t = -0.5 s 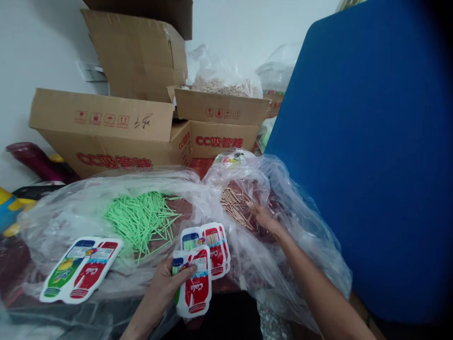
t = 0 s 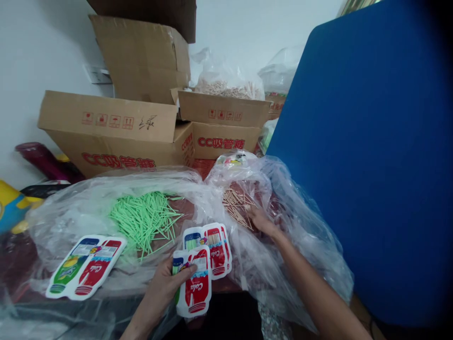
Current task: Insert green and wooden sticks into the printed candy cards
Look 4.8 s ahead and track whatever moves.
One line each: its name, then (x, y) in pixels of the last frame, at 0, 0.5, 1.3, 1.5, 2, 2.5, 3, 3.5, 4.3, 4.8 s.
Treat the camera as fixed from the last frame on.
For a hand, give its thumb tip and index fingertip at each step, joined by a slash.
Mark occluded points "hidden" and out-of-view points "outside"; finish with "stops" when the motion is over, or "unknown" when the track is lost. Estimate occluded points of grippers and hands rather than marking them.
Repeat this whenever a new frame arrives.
printed cola and lemon candy card: (193, 280) (198, 283) (214, 277) (213, 277) (210, 268) (208, 257) (205, 256) (199, 260) (195, 267) (204, 259)
bunch of wooden sticks: hidden (251, 218) (233, 227) (228, 229) (222, 231) (219, 241) (215, 236) (203, 248) (200, 252) (212, 243)
left hand: (198, 266)/(198, 265) (203, 268)/(204, 268) (220, 263)/(221, 257) (219, 263)/(221, 247) (218, 252)/(218, 248) (216, 242)/(218, 238) (210, 243)/(206, 234) (201, 248)/(202, 244) (199, 257)/(199, 251) (192, 260)/(186, 238)

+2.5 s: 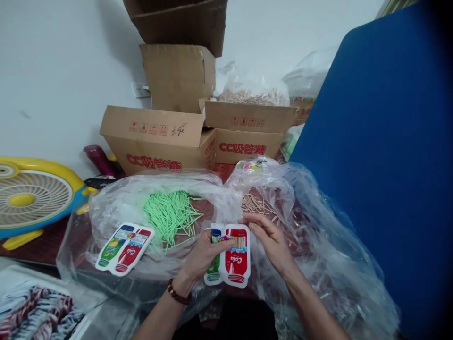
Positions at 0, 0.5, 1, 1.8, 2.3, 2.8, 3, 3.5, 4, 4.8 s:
printed cola and lemon candy card: (228, 255) (225, 254) (219, 257) (215, 263) (222, 259) (221, 257) (222, 259) (222, 272) (238, 282) (245, 277)
stack of filled candy cards: (230, 273) (230, 273) (230, 273) (230, 273) (230, 273) (214, 271) (215, 273) (216, 286) (231, 286) (250, 278)
bunch of wooden sticks: (239, 242) (235, 236) (223, 246) (220, 250) (230, 244) (229, 244) (230, 246) (236, 264) hidden hidden
left hand: (236, 242)/(237, 239) (230, 242)/(226, 233) (221, 246)/(222, 243) (220, 254)/(219, 249) (210, 257)/(206, 236) (215, 259)/(213, 238) (215, 262)/(216, 242) (214, 273)/(208, 240) (232, 286)/(223, 243) (244, 280)/(234, 245)
right hand: (247, 228)/(241, 222) (234, 242)/(233, 234) (223, 256)/(222, 248) (221, 259)/(218, 252) (236, 248)/(239, 242) (229, 250)/(232, 244) (231, 250)/(240, 242) (235, 269)/(236, 247) (246, 289)/(252, 255) (248, 281)/(251, 260)

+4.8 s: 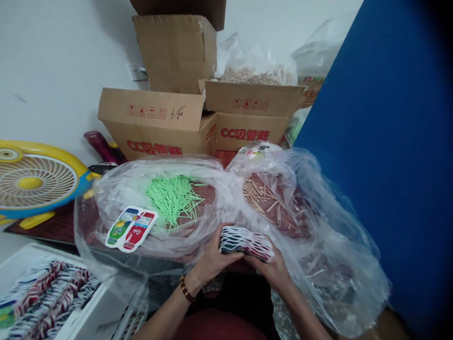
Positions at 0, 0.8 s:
printed cola and lemon candy card: (244, 252) (225, 251)
stack of filled candy cards: (246, 243) (212, 248)
left hand: (243, 255)/(234, 224) (222, 258)/(216, 232)
right hand: (247, 256)/(251, 238) (235, 254)/(233, 237)

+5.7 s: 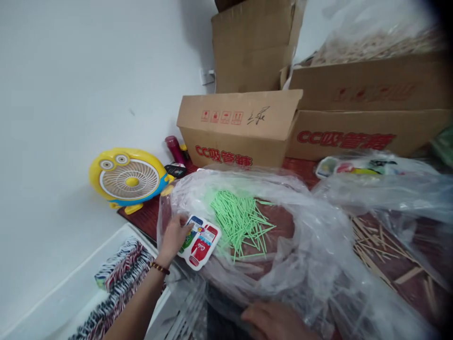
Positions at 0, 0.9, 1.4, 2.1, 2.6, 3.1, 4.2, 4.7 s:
printed cola and lemon candy card: (197, 242) (185, 237) (195, 256) (242, 317) outside outside outside outside
bunch of green sticks: hidden hidden hidden hidden (262, 239) (269, 248) (300, 275) (292, 287)
left hand: (191, 223)/(188, 223) (176, 219)/(175, 222) (178, 240)/(179, 238) (224, 281)/(229, 280) (237, 298)/(241, 298) (253, 315)/(255, 317) (273, 303)/(271, 303) (284, 310)/(281, 324)

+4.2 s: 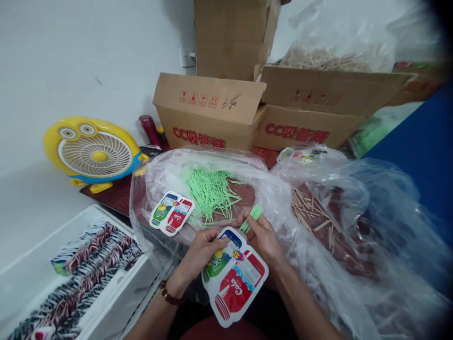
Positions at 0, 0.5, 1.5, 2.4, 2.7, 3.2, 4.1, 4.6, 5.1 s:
printed cola and lemon candy card: (234, 275) (240, 276) (250, 262) (236, 241) (231, 223) (242, 227) (264, 232) (270, 235) (271, 242)
bunch of green sticks: (251, 219) (245, 229) (249, 218) (224, 227) (222, 218) (233, 222) (254, 224) (258, 223) (258, 227)
left hand: (230, 239)/(230, 243) (237, 243)/(234, 254) (237, 235)/(239, 237) (219, 222)/(221, 222) (220, 214)/(222, 213) (239, 220)/(238, 219) (256, 229)/(257, 223) (266, 237)/(263, 232) (268, 243)/(267, 231)
right hand: (248, 216)/(245, 215) (243, 235)/(241, 237) (253, 214)/(243, 211) (235, 190)/(230, 190) (237, 213)/(232, 209) (249, 217)/(245, 217) (268, 218)/(267, 222) (271, 217)/(270, 220) (271, 218)/(270, 221)

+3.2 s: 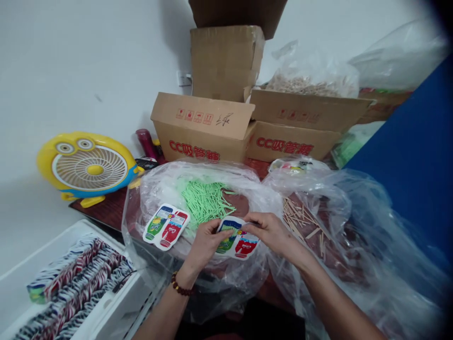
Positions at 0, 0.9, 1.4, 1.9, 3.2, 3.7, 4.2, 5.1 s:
printed cola and lemon candy card: (237, 238) (258, 242) (264, 244) (265, 252) (257, 254) (256, 254) (263, 264) (275, 262)
bunch of green sticks: (229, 233) (248, 235) (252, 233) (252, 237) (245, 239) (245, 247) hidden hidden
left hand: (234, 231)/(233, 230) (250, 239)/(251, 234) (260, 247)/(257, 242) (261, 252)/(260, 241) (258, 249)/(254, 242) (259, 246)/(253, 244) (267, 254)/(261, 253) (278, 252)/(272, 259)
right hand: (244, 228)/(240, 228) (261, 228)/(260, 232) (264, 227)/(263, 230) (264, 227)/(263, 231) (259, 230)/(257, 233) (263, 240)/(262, 241) (268, 246)/(268, 249) (281, 245)/(284, 254)

